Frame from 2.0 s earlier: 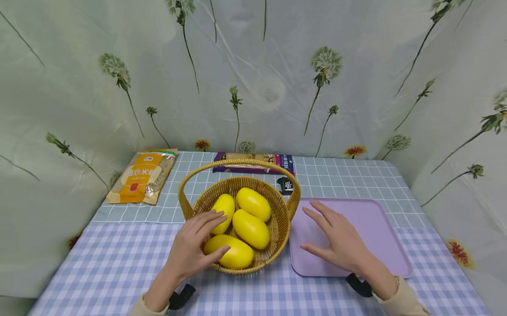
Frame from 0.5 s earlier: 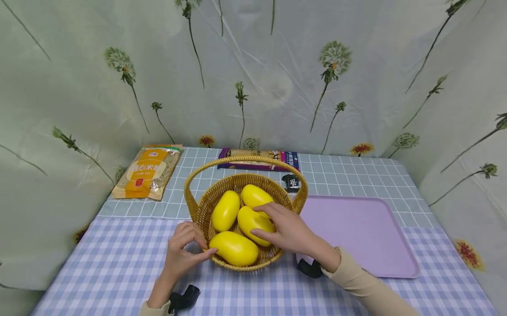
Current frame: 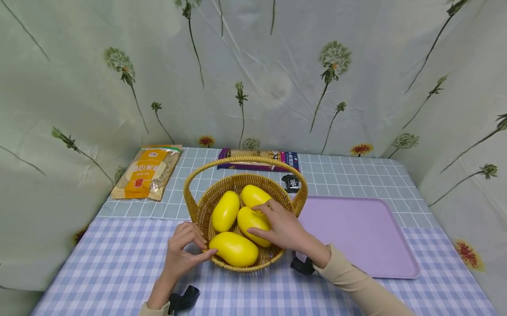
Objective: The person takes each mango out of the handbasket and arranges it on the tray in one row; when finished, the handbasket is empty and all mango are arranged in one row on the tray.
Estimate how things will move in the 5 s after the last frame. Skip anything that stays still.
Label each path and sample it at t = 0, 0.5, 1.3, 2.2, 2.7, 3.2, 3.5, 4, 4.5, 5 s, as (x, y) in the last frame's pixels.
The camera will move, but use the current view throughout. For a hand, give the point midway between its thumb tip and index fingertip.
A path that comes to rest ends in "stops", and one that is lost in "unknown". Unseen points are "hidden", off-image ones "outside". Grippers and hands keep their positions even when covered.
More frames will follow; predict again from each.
yellow mango: (255, 226) (254, 226) (253, 226) (255, 224) (259, 221) (267, 220) (276, 223) (310, 224) (328, 222) (324, 221)
right hand: (248, 222) (247, 223) (247, 223) (249, 221) (255, 218) (265, 220) (277, 223) (314, 223) (331, 218) (325, 214)

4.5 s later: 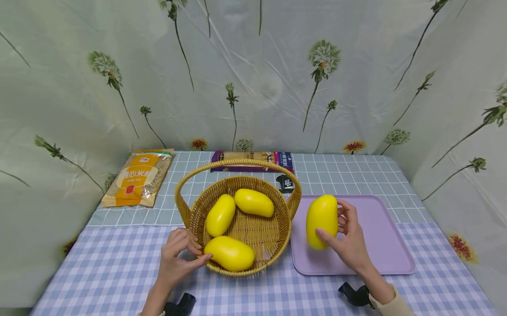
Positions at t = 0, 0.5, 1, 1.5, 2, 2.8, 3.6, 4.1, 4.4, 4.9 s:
yellow mango: (322, 222) (319, 220) (315, 223) (313, 226) stops
right hand: (326, 217) (319, 214) (314, 215) (311, 217) (311, 218) (316, 216) (314, 217) (302, 223) (289, 224) (261, 227)

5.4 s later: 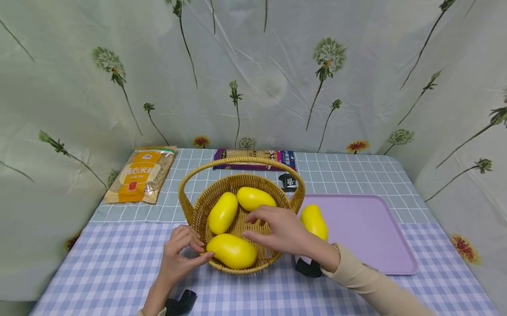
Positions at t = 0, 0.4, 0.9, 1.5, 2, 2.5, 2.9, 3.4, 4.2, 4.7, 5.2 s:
yellow mango: (232, 251) (232, 251) (232, 251) (232, 251) (234, 249) (244, 242) (249, 240) (254, 235) (258, 222) (268, 222) (288, 222)
right hand: (242, 230) (234, 236) (230, 243) (227, 248) (229, 246) (238, 240) (243, 239) (246, 233) (254, 218) (267, 222) (291, 222)

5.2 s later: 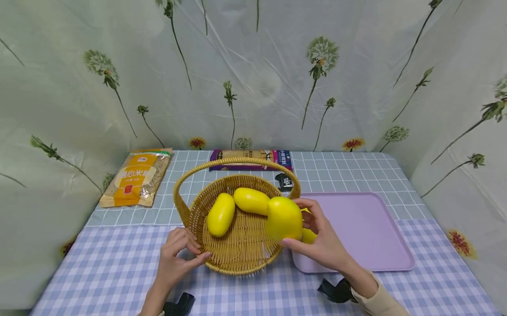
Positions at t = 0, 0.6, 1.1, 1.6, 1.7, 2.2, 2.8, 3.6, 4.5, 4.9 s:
yellow mango: (284, 221) (324, 211) (338, 203) (338, 206) (337, 208) (336, 213) (336, 221) stops
right hand: (287, 222) (327, 210) (343, 200) (344, 202) (343, 203) (340, 208) (338, 216) (340, 220) (342, 211) (308, 213)

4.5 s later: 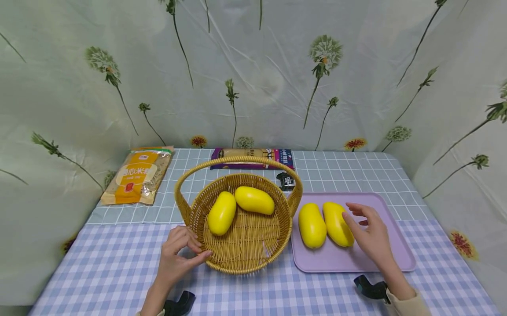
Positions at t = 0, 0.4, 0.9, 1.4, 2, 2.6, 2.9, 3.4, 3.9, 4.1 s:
right hand: (343, 211) (310, 213) (266, 216) (237, 201) (235, 195) (238, 198) (239, 197) (241, 198) (243, 200) (243, 202)

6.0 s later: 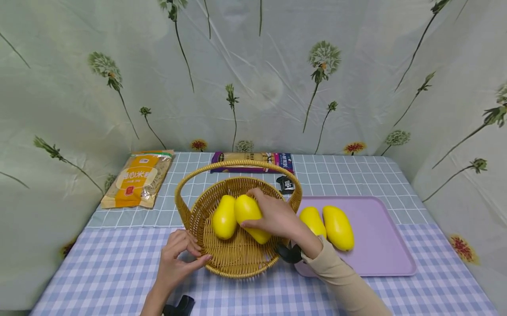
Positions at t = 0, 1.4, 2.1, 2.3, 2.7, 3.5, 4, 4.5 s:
yellow mango: (253, 219) (278, 229) (326, 218) (337, 213) (354, 208) (364, 212) (362, 220) (362, 223)
right hand: (242, 210) (276, 225) (331, 210) (341, 204) (358, 198) (368, 202) (361, 209) (361, 211)

